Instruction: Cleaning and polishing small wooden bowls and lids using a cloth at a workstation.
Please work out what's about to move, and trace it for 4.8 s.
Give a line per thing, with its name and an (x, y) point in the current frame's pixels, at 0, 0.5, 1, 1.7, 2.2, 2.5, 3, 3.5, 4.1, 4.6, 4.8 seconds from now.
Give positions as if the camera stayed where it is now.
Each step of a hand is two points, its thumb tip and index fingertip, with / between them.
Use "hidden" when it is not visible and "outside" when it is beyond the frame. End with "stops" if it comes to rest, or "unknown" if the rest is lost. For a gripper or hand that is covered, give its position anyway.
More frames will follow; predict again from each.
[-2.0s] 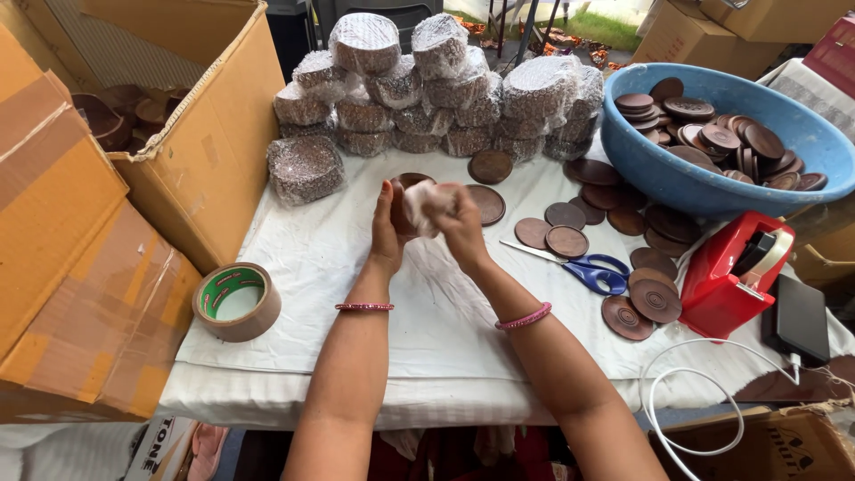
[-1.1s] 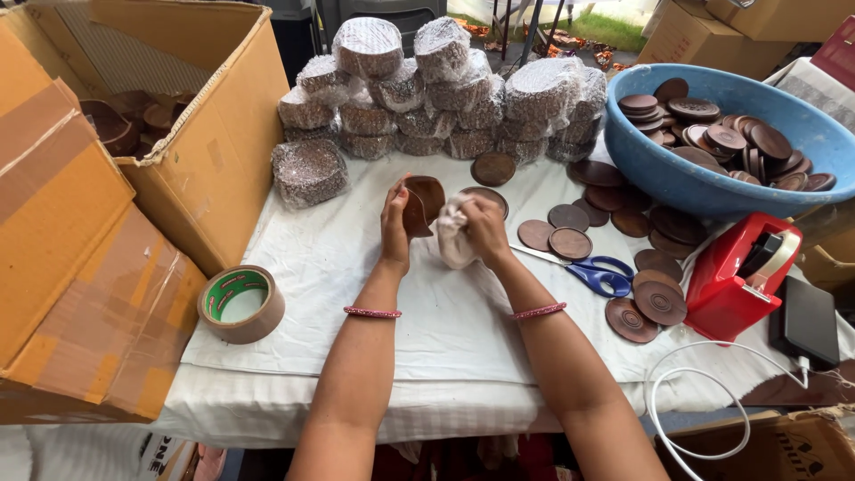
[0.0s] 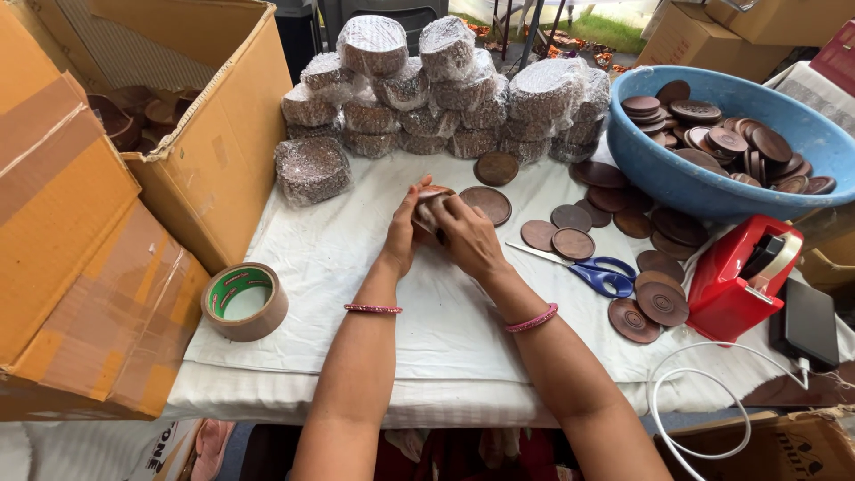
white polishing cloth: (432, 208) (456, 205) (458, 198) (458, 208) (446, 220) (460, 192) (462, 210) (435, 209) (450, 200) (461, 196) (436, 203)
left hand: (412, 188)/(431, 177) (401, 183)/(430, 178) (412, 186)/(411, 168) (394, 181)/(422, 174) (433, 205)/(438, 184) (394, 188)/(404, 178) (448, 229)/(441, 184) (435, 209)/(429, 186) (426, 214)/(429, 185) (428, 212)/(425, 185) (439, 211)/(435, 186)
right hand: (440, 222)/(428, 203) (437, 224)/(423, 210) (442, 224)/(436, 208) (434, 231)/(421, 212) (442, 228)/(440, 223) (436, 229)/(433, 211) (459, 210)/(467, 173) (433, 222)/(424, 200) (461, 197)/(466, 177) (457, 212)/(468, 197) (449, 212)/(441, 188)

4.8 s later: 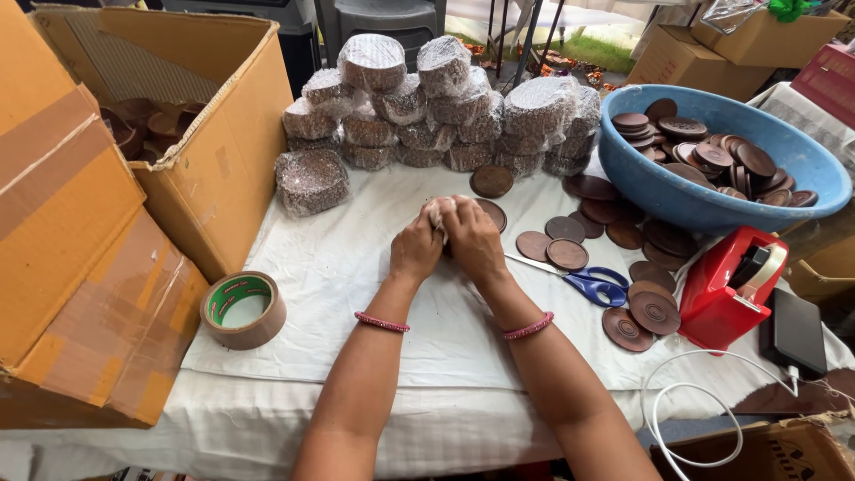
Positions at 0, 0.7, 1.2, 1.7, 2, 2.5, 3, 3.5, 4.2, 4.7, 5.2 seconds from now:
wooden bowl-shaped coaster holder: (440, 231) (442, 232) (440, 220) (442, 231) (437, 226) (436, 231) (427, 220) (406, 219) stops
white polishing cloth: (437, 214) (443, 216) (471, 203) (448, 213) (475, 210) (561, 207) (565, 219) (544, 203) (455, 201) (456, 217) (444, 218)
dark round wooden coaster: (565, 230) (565, 230) (565, 230) (565, 230) (565, 230) (554, 228) (544, 226) (535, 224) (447, 231) (442, 225) (436, 226)
left hand: (439, 222)/(435, 198) (436, 236)/(437, 201) (433, 232)/(417, 194) (442, 237)/(431, 189) (431, 225)/(426, 198) (454, 234)/(437, 214) (416, 241)/(427, 210) (475, 236)/(474, 230) (424, 208)/(450, 205) (416, 203)/(449, 198) (412, 202)/(445, 194)
right hand: (449, 223)/(441, 199) (453, 217)/(449, 197) (477, 201)/(479, 186) (454, 218)/(452, 197) (464, 219)/(464, 200) (566, 204)/(566, 197) (549, 234)/(579, 212) (538, 213)/(560, 188) (448, 213)/(485, 173) (460, 225)/(464, 196) (453, 225)/(451, 213)

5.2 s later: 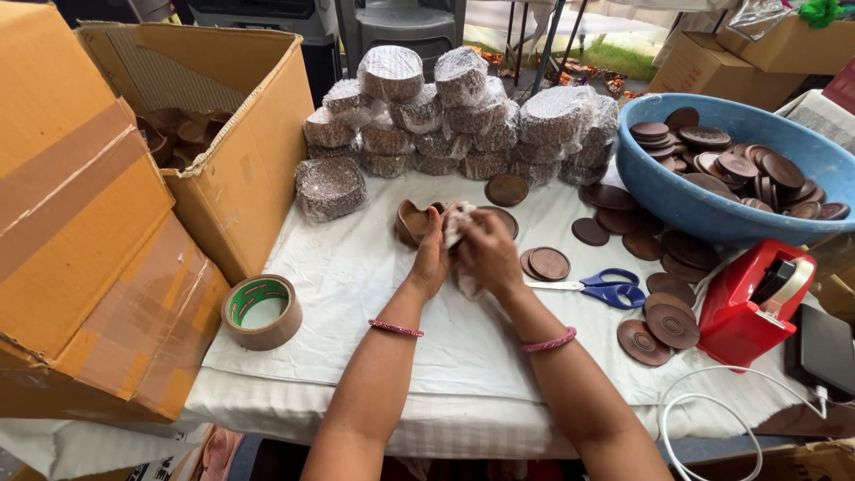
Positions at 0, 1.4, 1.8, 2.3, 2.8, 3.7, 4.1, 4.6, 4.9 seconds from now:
white polishing cloth: (458, 224) (467, 232) (475, 229) (459, 232) (462, 230) (493, 244) (486, 262) (459, 235) (462, 227)
dark round wooden coaster: (450, 232) (456, 244) (457, 239) (449, 238) (451, 236) (465, 242) (466, 246) (448, 229) (453, 233)
left hand: (427, 209)/(460, 201) (445, 217)/(465, 216) (440, 214)/(461, 214) (435, 212)/(463, 209) (432, 212)/(459, 209) (452, 224)/(463, 218) (459, 234)/(469, 223) (422, 209)/(447, 203) (433, 211)/(463, 207)
right hand: (467, 232)/(466, 220) (468, 241)/(467, 229) (478, 236)/(471, 223) (467, 236)/(464, 223) (467, 242)/(460, 227) (489, 222)/(488, 212) (478, 233)/(476, 222) (458, 259)/(446, 251) (470, 237)/(465, 224)

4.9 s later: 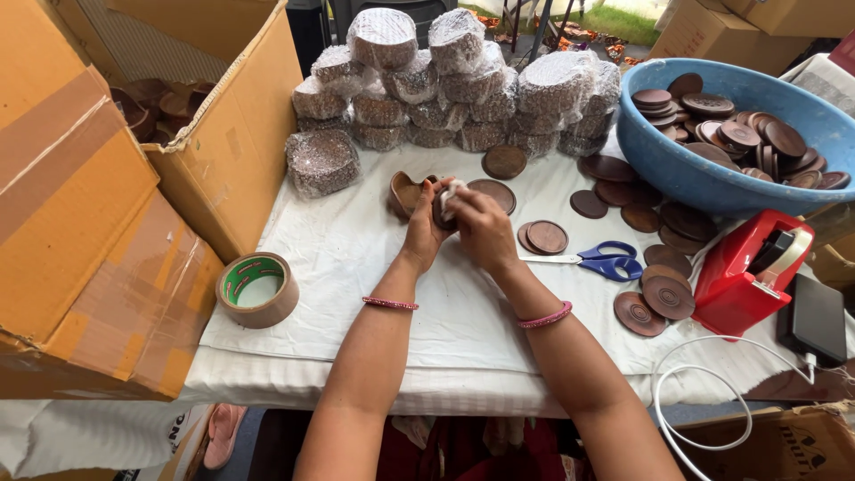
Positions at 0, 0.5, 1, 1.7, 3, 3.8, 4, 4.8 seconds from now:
white polishing cloth: (452, 199) (450, 202) (475, 218) (464, 189) (448, 187) (441, 204) stops
left hand: (421, 183)/(452, 179) (440, 196)/(447, 178) (446, 192)/(449, 179) (434, 191)/(451, 177) (440, 190)/(462, 182) (399, 182)/(426, 170) (401, 184)/(443, 173) (397, 181)/(442, 171)
right hand: (460, 209)/(454, 196) (453, 228)/(447, 210) (472, 193)/(478, 188) (465, 206)/(458, 183) (454, 207)/(459, 176) (435, 233)/(422, 211) (440, 222)/(434, 201) (443, 220)/(429, 203)

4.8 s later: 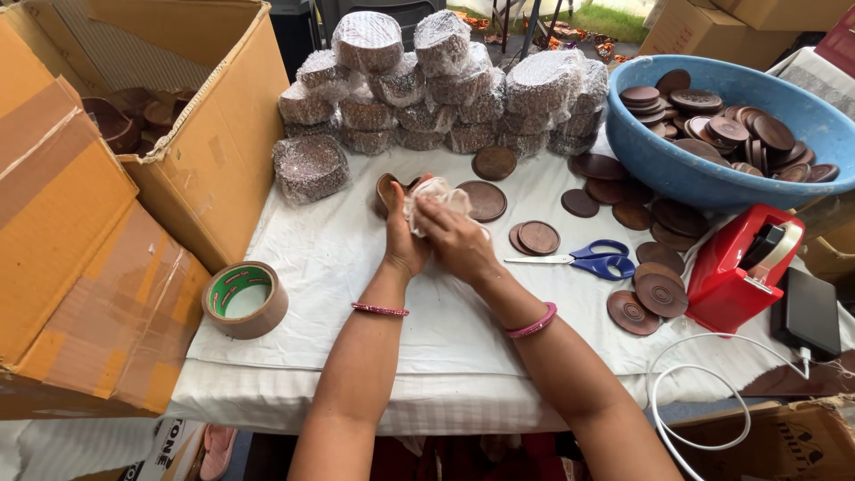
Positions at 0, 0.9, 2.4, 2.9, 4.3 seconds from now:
white polishing cloth: (436, 203) (444, 204) (546, 257) (529, 253) (440, 202)
brown rimmed wooden coaster: (538, 237) (538, 237) (525, 243) (511, 224) (424, 199)
left hand: (387, 184)/(433, 174) (395, 185)/(436, 177) (412, 202)/(397, 185) (458, 204)/(457, 200) (397, 186)/(443, 179)
right hand: (435, 222)/(420, 205) (435, 226)/(429, 208) (502, 242)/(532, 231) (500, 231)/(519, 208) (437, 230)/(427, 205)

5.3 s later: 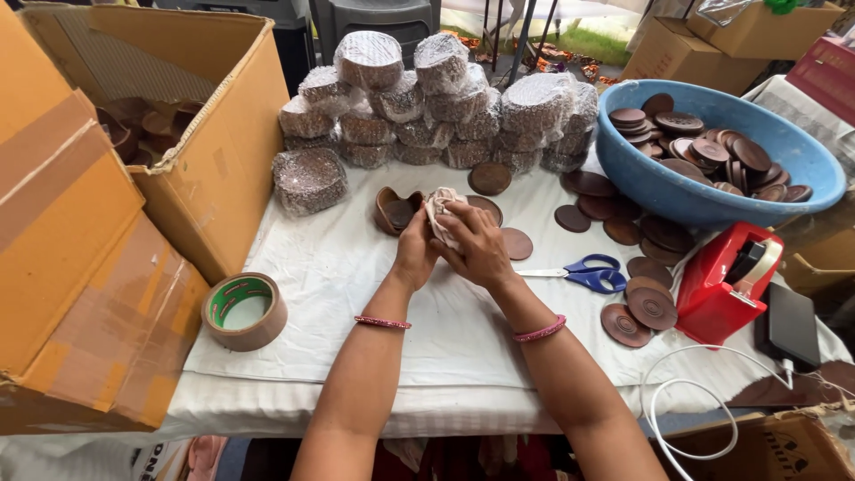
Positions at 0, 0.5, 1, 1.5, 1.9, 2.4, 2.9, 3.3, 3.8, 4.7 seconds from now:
white polishing cloth: (445, 214) (438, 216) (457, 198) (445, 219) (449, 202) (461, 198) (449, 213) (461, 198) (448, 200) (461, 214)
brown rimmed wooden coaster: (436, 224) (430, 205) (446, 218) (433, 212) (440, 224) (447, 222) (430, 209) (450, 213) stops
left hand: (420, 204)/(448, 197) (414, 196)/(437, 194) (433, 208)/(455, 206) (423, 205)/(439, 198) (429, 205)/(454, 207) (432, 206)/(455, 206) (422, 201)/(424, 181) (443, 211)/(452, 199) (438, 229)/(439, 212) (441, 218)/(446, 206)
right hand: (436, 242)/(442, 217) (445, 223)/(441, 218) (451, 221)/(449, 201) (447, 232)/(445, 221) (454, 220)/(449, 204) (460, 220)/(458, 200) (450, 225)/(448, 214) (460, 215)/(459, 192) (454, 221)/(441, 199) (465, 221)/(459, 200)

